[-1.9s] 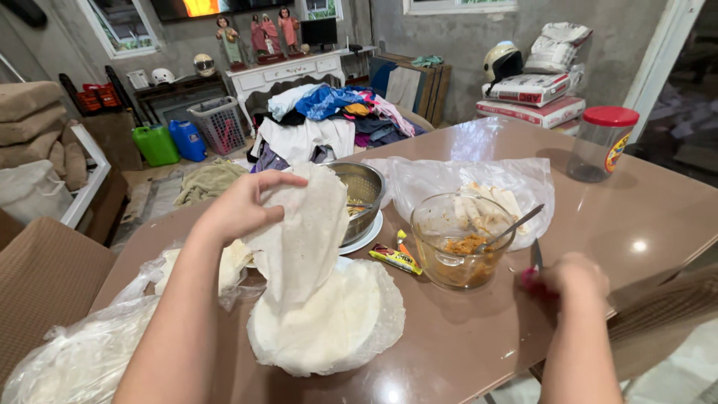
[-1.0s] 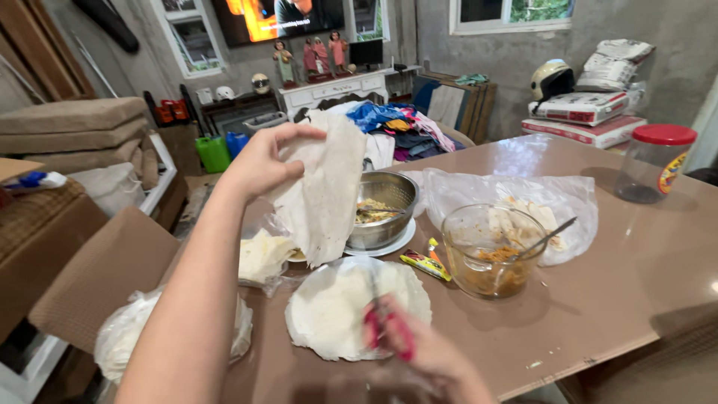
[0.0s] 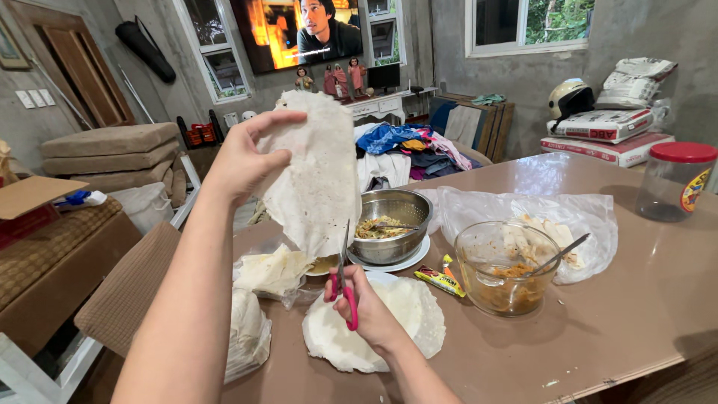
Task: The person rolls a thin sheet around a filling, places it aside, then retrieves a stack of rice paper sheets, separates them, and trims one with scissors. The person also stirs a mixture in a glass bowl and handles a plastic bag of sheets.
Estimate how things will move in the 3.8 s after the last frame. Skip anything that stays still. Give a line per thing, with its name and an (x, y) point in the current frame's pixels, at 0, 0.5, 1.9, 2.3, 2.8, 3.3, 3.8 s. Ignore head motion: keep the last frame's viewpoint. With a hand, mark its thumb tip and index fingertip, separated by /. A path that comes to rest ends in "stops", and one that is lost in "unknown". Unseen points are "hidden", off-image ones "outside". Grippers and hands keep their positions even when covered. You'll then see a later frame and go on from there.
pink-handled scissors: (341, 281) (344, 281) (344, 277) (343, 273) (343, 268) (346, 271) (325, 305)
white rice paper sheet with small holes: (314, 176) (312, 180) (321, 209) (313, 214) (314, 228) (308, 232) (288, 240)
left hand: (289, 160)/(304, 121) (289, 164)/(305, 124) (300, 188)/(312, 151) (301, 198)/(311, 160) (297, 212)/(306, 171) (293, 199)/(283, 181) (304, 199)/(296, 186)
right hand: (333, 299)/(332, 279) (329, 290)/(336, 286) (331, 285)/(333, 277) (332, 283)/(331, 279) (336, 277)/(330, 274) (332, 281)/(338, 278) (325, 312)/(315, 313)

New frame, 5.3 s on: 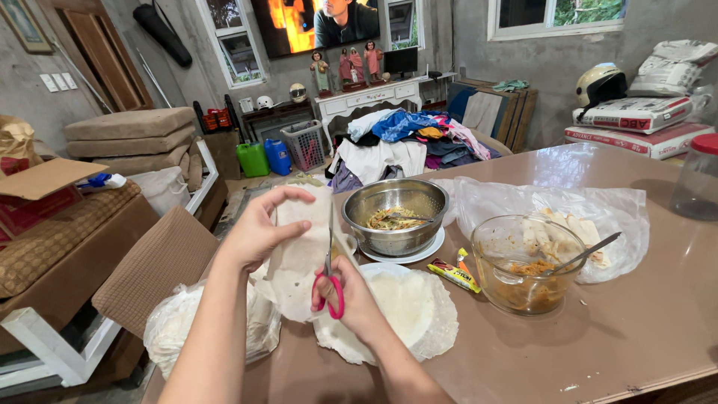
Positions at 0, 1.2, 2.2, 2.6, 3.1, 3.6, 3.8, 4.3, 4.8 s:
pink-handled scissors: (328, 269) (341, 264) (358, 281) (363, 279) (405, 272) (427, 244) (415, 245) (447, 274) (449, 302)
white rice paper sheet with small holes: (298, 252) (298, 269) (279, 271) (286, 269) (337, 264) (369, 279) (365, 287) (351, 277) (323, 265)
left hand: (309, 228)/(310, 204) (309, 242)/(317, 218) (300, 254)/(314, 206) (307, 254)/(322, 205) (352, 249)/(367, 204) (378, 280)/(397, 231) (376, 288)/(393, 241) (352, 236)/(356, 233) (302, 213)/(318, 216)
right hand: (319, 279)/(319, 277) (329, 269)/(333, 271) (347, 309)/(361, 286) (350, 303)/(364, 286) (393, 290)/(402, 282) (410, 261)/(417, 247) (399, 266)/(409, 247) (453, 287)/(462, 276) (462, 303)/(468, 294)

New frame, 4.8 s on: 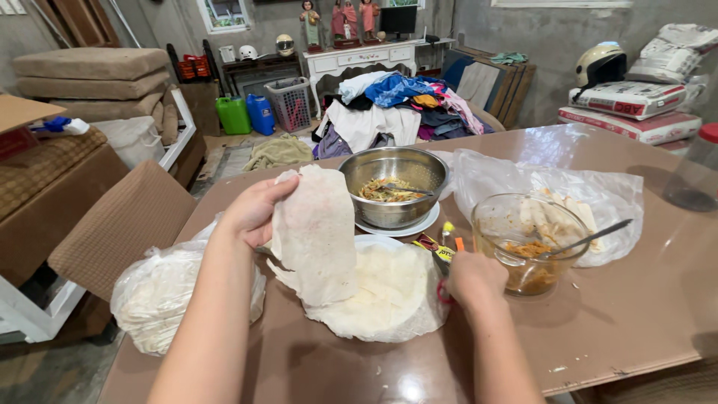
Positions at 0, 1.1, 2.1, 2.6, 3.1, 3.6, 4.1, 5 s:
white rice paper sheet with small holes: (314, 236) (235, 250) (217, 282) (250, 272) (232, 279) (235, 277) (266, 265) (233, 263)
round rice paper sheet: (378, 292) (378, 292) (378, 292) (369, 292) (358, 282) (343, 254) (386, 287) (378, 273)
rice paper offcut strip: (381, 277) (330, 256) (279, 213) stops
left hand: (294, 178)/(311, 182) (199, 203)/(220, 202) (170, 238)/(196, 234) (211, 231)/(234, 229) (186, 240)/(210, 234) (188, 238)/(211, 231) (227, 223)/(248, 216) (184, 221)/(207, 214)
right hand: (455, 281)/(461, 272) (365, 242)/(369, 249) (327, 204)/(329, 204) (376, 265)/(386, 244) (347, 238)/(353, 238) (335, 194)/(343, 197) (420, 245)/(425, 234) (379, 313)/(365, 296)

